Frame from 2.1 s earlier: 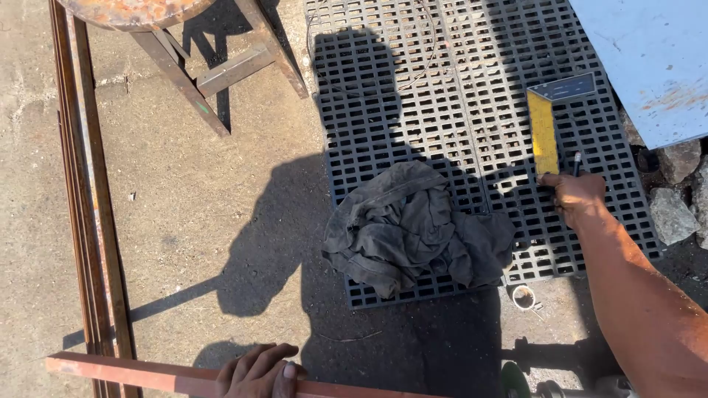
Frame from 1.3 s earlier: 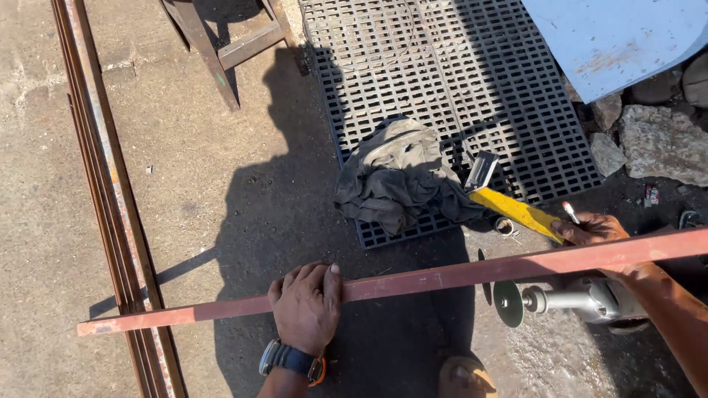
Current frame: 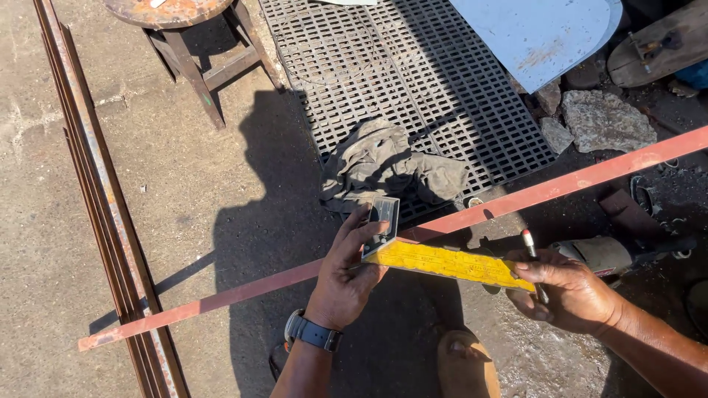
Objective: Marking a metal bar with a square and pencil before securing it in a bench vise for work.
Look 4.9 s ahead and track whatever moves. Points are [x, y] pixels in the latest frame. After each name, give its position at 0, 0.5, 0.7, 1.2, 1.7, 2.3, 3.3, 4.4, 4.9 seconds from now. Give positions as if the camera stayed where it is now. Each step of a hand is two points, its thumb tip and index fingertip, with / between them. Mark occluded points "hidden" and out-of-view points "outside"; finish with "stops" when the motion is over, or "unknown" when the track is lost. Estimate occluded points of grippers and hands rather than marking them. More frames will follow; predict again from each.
long red metal bar: [407, 237] [412, 235] [412, 235] [414, 235] [420, 233] [423, 231] [424, 230] [431, 223] [427, 231]
try square with yellow blade: [426, 258] [399, 267] [392, 263] [402, 271] [411, 268] [414, 268] [415, 267] stops
black pencil with red eraser: [534, 265] [471, 310] [449, 314] [449, 320] [471, 286] [473, 289] [496, 287] [456, 259] [489, 278]
left hand: [382, 262]/[385, 224] [376, 246]/[377, 223] [371, 241]/[374, 211] [388, 228]/[389, 202] [395, 234]/[380, 203] [398, 231]/[386, 202] [400, 229]/[390, 203] stops
right hand: [518, 268]/[492, 282] [460, 327]/[457, 334] [444, 327]/[422, 329] [437, 335]/[429, 336] [455, 300]/[447, 300] [457, 301]/[449, 303] [485, 268]/[462, 288] [435, 256]/[426, 237] [468, 285]/[464, 291]

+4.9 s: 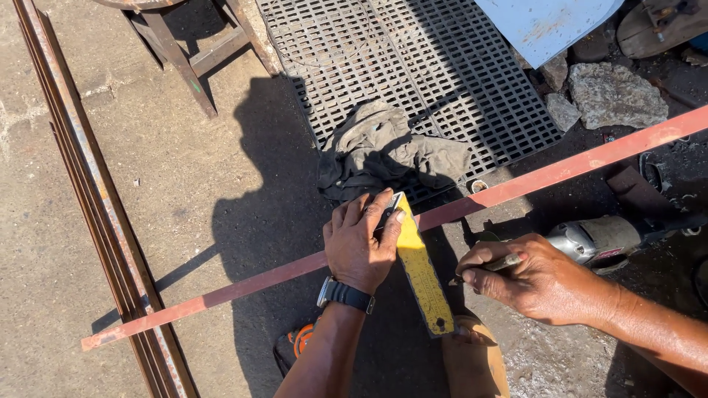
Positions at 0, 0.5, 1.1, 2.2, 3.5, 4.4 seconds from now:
long red metal bar: [423, 221] [393, 241] [393, 241] [410, 225] stops
try square with yellow blade: [417, 260] [406, 233] [436, 218] [446, 212] [461, 222] [464, 224]
black pencil with red eraser: [489, 268] [498, 246] [541, 223] [541, 221] [550, 241] [554, 252]
left hand: [399, 218]/[388, 192] [365, 200]/[348, 186] [373, 187]/[364, 160] [413, 185]/[409, 170] [430, 201]/[423, 183] [431, 204]/[425, 185]
right hand: [467, 275]/[463, 282] [477, 286]/[454, 238] [519, 230]/[490, 221] [516, 256]/[512, 222] [534, 279]/[526, 243] [549, 276]/[530, 238]

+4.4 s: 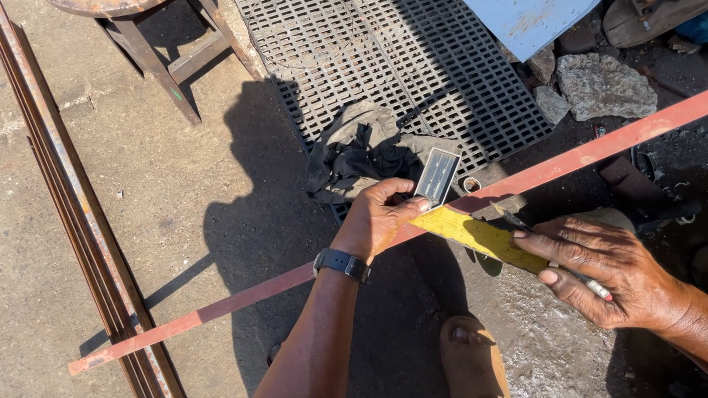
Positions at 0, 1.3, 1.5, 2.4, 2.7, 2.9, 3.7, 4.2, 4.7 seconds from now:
try square with yellow blade: [457, 224] [446, 222] [445, 221] [442, 221] [447, 223] [450, 225] stops
black pencil with red eraser: [550, 251] [477, 263] [470, 261] [486, 259] [512, 255] [499, 275] [467, 288] [468, 285] [466, 269]
right hand: [547, 275]/[524, 237] [468, 272]/[453, 247] [461, 269]/[445, 244] [484, 267]/[478, 263] [506, 259]/[482, 245] [490, 280]/[470, 260] [466, 299]/[451, 277] [464, 293]/[450, 271] [463, 274]/[450, 252]

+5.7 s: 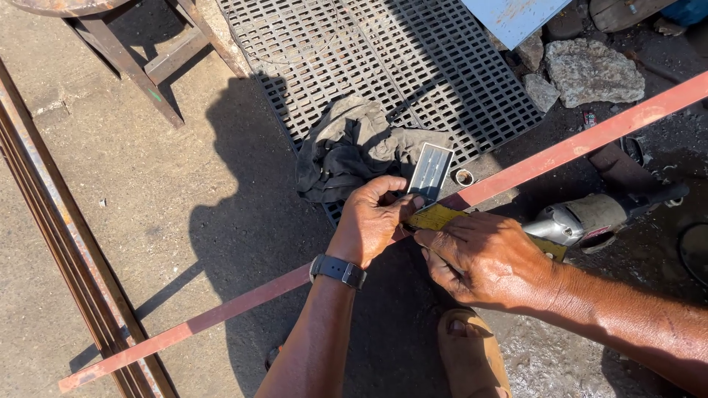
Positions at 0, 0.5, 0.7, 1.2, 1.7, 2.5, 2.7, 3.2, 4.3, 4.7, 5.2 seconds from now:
long red metal bar: [400, 232] [401, 233] [394, 231] [388, 232] [384, 231] [386, 233] [386, 234] [387, 232] [393, 229] stops
try square with yellow blade: [438, 214] [442, 223] [433, 208] [308, 169] [279, 208] [306, 221] [323, 226] [344, 235] [361, 235] [365, 231] [372, 229]
black pencil with red eraser: [440, 256] [504, 260] [586, 211] [541, 153] [466, 173] [464, 185] [463, 185] [461, 185] stops
left hand: [429, 199]/[417, 186] [415, 204]/[408, 184] [391, 188]/[390, 179] [298, 177]/[273, 205] [291, 198]/[275, 233] [304, 201]/[267, 179] [318, 209]/[270, 196] [346, 246]/[347, 234] [359, 245]/[361, 226] [372, 235]/[364, 215] [374, 233]/[369, 215]
right hand: [435, 258]/[439, 259] [498, 267]/[479, 254] [566, 218]/[537, 200] [524, 190]/[520, 149] [461, 207]/[449, 178] [462, 210]/[449, 193] [461, 211]/[448, 194] [461, 209]/[448, 196] [457, 214]/[447, 198] stops

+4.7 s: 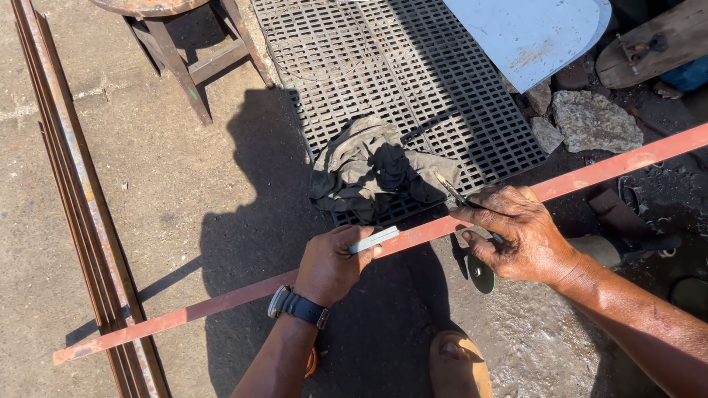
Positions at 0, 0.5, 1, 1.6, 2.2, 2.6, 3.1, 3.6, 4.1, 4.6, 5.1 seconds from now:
black pencil with red eraser: [465, 202] [464, 204] [464, 204] [463, 203] [462, 202] [458, 202] [459, 203] [477, 194] [459, 170] [437, 178] [416, 184]
left hand: [380, 242]/[374, 223] [383, 241]/[379, 224] [382, 242]/[381, 226] [381, 243]/[378, 228] [383, 243]/[379, 228] [383, 243]/[379, 227] [382, 244]/[381, 226] [379, 249]/[381, 230] [389, 247]/[380, 227] [390, 254]/[385, 231] [387, 255]/[382, 230]
right hand: [463, 233]/[453, 213] [464, 232]/[454, 215] [465, 233]/[455, 215] [467, 233]/[457, 216] [467, 233]/[457, 217] [465, 233]/[456, 218] [466, 233]/[456, 217] [471, 238]/[464, 196] [454, 176]/[445, 170] [433, 171]/[436, 184] [411, 178]/[415, 195]

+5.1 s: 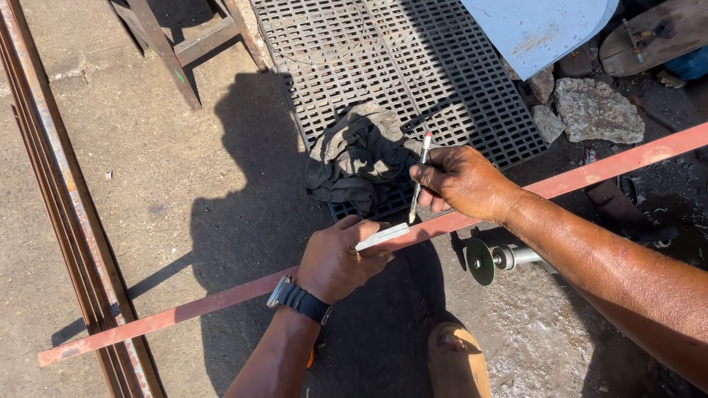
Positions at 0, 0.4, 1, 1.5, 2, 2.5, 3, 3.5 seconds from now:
black pencil with red eraser: [419, 178] [416, 179] [415, 184] [423, 162] [425, 168] [416, 183] [419, 179] [415, 184]
right hand: [414, 171]/[418, 189] [410, 175]/[415, 191] [410, 182]/[417, 198] [416, 157]/[424, 177] [417, 162]/[424, 185] [411, 178]/[418, 196] [412, 174]/[420, 193] [406, 181]/[419, 197]

